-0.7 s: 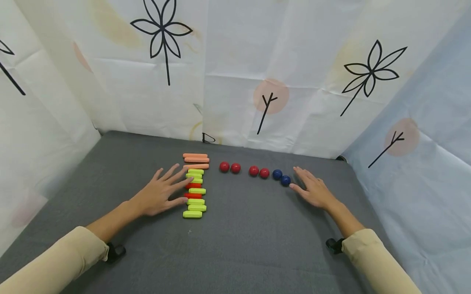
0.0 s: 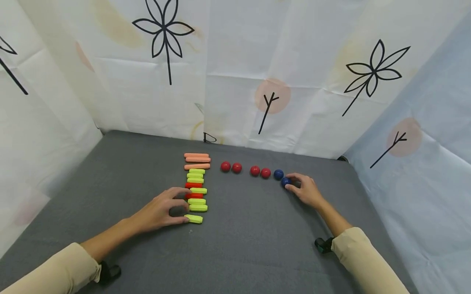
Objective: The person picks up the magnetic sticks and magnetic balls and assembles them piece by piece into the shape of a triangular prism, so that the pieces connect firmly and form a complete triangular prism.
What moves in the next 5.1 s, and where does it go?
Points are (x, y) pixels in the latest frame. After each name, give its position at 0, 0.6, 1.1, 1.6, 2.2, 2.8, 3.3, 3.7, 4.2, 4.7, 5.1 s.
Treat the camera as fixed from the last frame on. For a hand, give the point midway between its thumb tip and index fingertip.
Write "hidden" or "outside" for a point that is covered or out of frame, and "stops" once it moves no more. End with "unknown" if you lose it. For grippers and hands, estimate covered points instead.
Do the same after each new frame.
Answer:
lime green magnetic stick: (194, 219) (200, 216) (228, 204) (241, 199) (245, 200) (245, 199) (245, 199) (245, 199) (245, 199) (246, 200) (252, 197)
blue magnetic ball: (286, 182) (280, 195) (268, 200) (260, 201) (258, 202) (258, 201) (258, 201) (258, 201) (258, 201) (260, 204) (261, 209)
red magnetic ball: (225, 167) (225, 167) (225, 167) (225, 167) (225, 167) (225, 167) (227, 174) (230, 191) (232, 197) (232, 196) (243, 188)
left hand: (187, 219) (194, 220) (222, 207) (236, 202) (236, 197) (224, 165) (226, 175) (229, 192) (231, 198) (229, 196) (206, 205)
right hand: (285, 182) (280, 195) (267, 201) (259, 202) (256, 202) (257, 202) (257, 202) (256, 202) (257, 202) (256, 204) (259, 209)

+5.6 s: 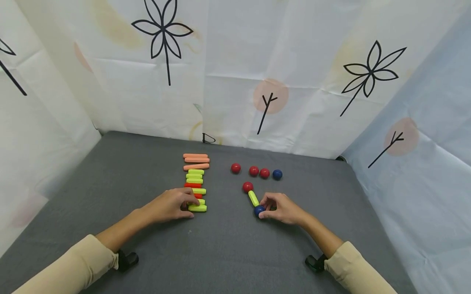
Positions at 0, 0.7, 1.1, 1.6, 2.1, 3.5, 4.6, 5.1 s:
lime green magnetic stick: (197, 208) (223, 209) (243, 209) stops
lime green magnetic stick: (200, 202) (200, 202) (200, 202) (198, 202) (196, 202) (240, 192) stops
red magnetic ball: (235, 168) (235, 168) (235, 168) (235, 168) (235, 168) (235, 168) (236, 170) (226, 187)
left hand: (194, 214) (221, 212) (241, 211) (231, 207) (196, 204) (238, 191) (233, 164) (226, 182)

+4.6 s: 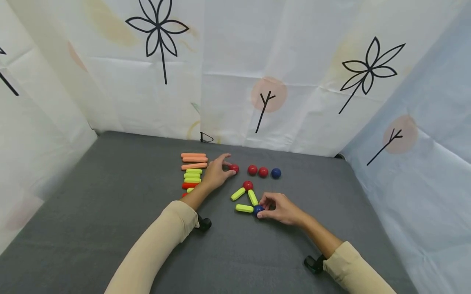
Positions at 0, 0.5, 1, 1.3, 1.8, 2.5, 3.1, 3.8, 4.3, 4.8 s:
red magnetic ball: (234, 169) (224, 186) (226, 204) (230, 207) stops
red magnetic stick: (185, 195) (185, 195) (185, 195) (185, 195) (185, 195) (185, 195) (185, 195) (185, 195) (193, 200) (230, 183)
left hand: (232, 164) (224, 182) (227, 200) (231, 203) (231, 204) (231, 203) (231, 202) (192, 198) (195, 201) (232, 182)
right hand: (258, 213) (257, 212) (257, 212) (257, 213) (251, 188) (243, 185) (245, 186) (255, 205) stops

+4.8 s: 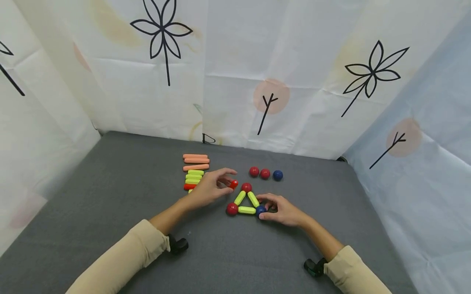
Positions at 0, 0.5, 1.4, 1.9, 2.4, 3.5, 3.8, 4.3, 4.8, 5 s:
red magnetic stick: (232, 185) (250, 181) stops
lime green magnetic stick: (191, 192) (191, 192) (191, 192) (203, 198) (234, 199) (234, 203) stops
blue magnetic ball: (277, 176) (277, 176) (277, 176) (277, 176) (277, 176) (277, 176) (278, 176) (273, 170) (250, 172) (250, 172)
left hand: (234, 184) (250, 179) (207, 186) (206, 198) (235, 199) (232, 211) stops
right hand: (257, 207) (257, 207) (256, 208) (256, 207) (257, 207) (262, 194) (277, 173) (272, 170) (249, 172) (250, 172)

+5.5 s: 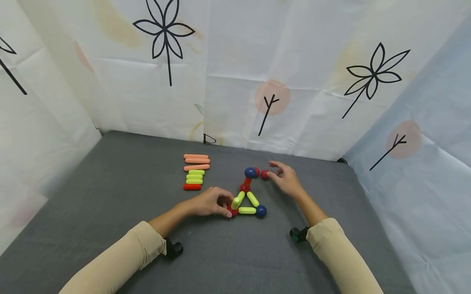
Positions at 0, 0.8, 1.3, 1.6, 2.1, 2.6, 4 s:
red magnetic ball: (265, 175) (269, 163) (244, 185) (238, 195) stops
long peach magnetic stick: (197, 167) (197, 167) (197, 167) (197, 167) (197, 167) (197, 167) (192, 157)
left hand: (232, 212) (232, 212) (232, 212) (232, 212) (232, 213) (228, 210) (191, 160)
right hand: (268, 168) (268, 163) (244, 187) (238, 198) (254, 206) (257, 209) (259, 208)

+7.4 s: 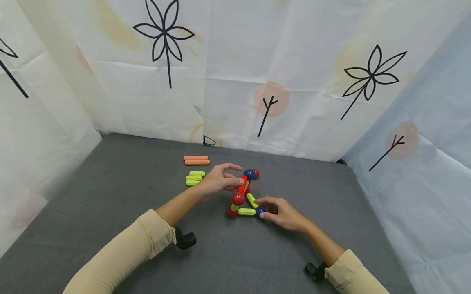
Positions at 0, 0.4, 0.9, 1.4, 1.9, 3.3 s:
blue magnetic ball: (261, 212) (261, 212) (260, 212) (253, 217) (246, 217) (245, 217)
red magnetic ball: (247, 190) (247, 190) (247, 190) (252, 190) (259, 194) (259, 194)
lime green magnetic stick: (247, 212) (247, 212) (247, 212) (241, 209) (239, 204) (239, 203)
red magnetic ball: (232, 212) (232, 212) (233, 212) (229, 202) (231, 193) (232, 193)
lime green magnetic stick: (235, 207) (235, 207) (235, 207) (230, 196) (234, 186) (234, 186)
blue magnetic ball: (249, 175) (249, 175) (249, 175) (256, 175) (265, 179) (266, 180)
red magnetic ball: (238, 198) (238, 198) (238, 198) (232, 187) (236, 177) (236, 177)
red magnetic stick: (242, 184) (244, 186) (243, 185) (245, 181) (251, 177) (251, 178)
left hand: (241, 176) (241, 176) (234, 205) (231, 196) (233, 188) (195, 185)
right hand: (256, 209) (256, 210) (256, 210) (253, 215) (261, 193) (257, 195)

